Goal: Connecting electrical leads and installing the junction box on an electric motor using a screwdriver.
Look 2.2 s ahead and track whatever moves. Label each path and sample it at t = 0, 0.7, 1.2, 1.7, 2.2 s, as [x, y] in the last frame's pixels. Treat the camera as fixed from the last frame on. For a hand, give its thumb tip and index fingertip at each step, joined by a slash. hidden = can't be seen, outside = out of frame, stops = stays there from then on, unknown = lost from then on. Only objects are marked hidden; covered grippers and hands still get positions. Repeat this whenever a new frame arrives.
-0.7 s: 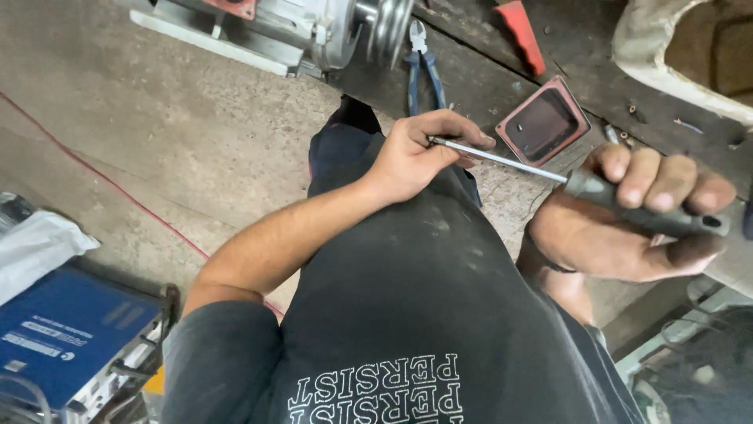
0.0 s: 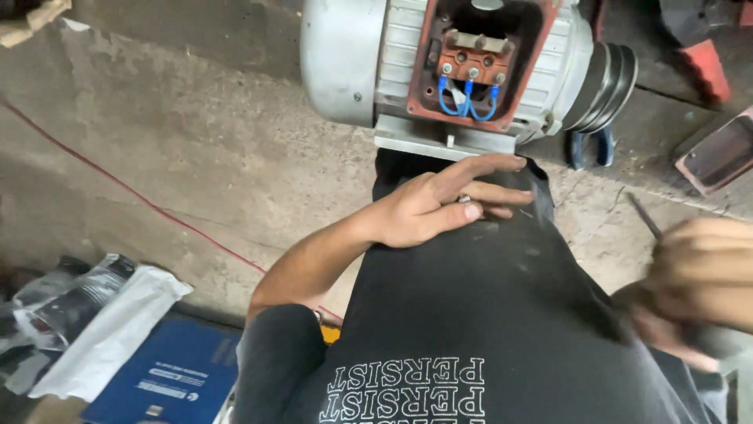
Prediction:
screwdriver with gray-green handle: [676, 269] [572, 224] [724, 260] [689, 256] outside
small metal screw: [464, 199] hidden hidden [547, 198] [551, 192]
left hand: [485, 211]/[520, 163] [560, 213]/[583, 161] [545, 200]/[545, 190] [547, 202]/[546, 192] [547, 201]/[544, 184]
right hand: [649, 313]/[663, 287] [556, 225]/[555, 192] [653, 295]/[671, 254] [706, 250]/[721, 247] outside

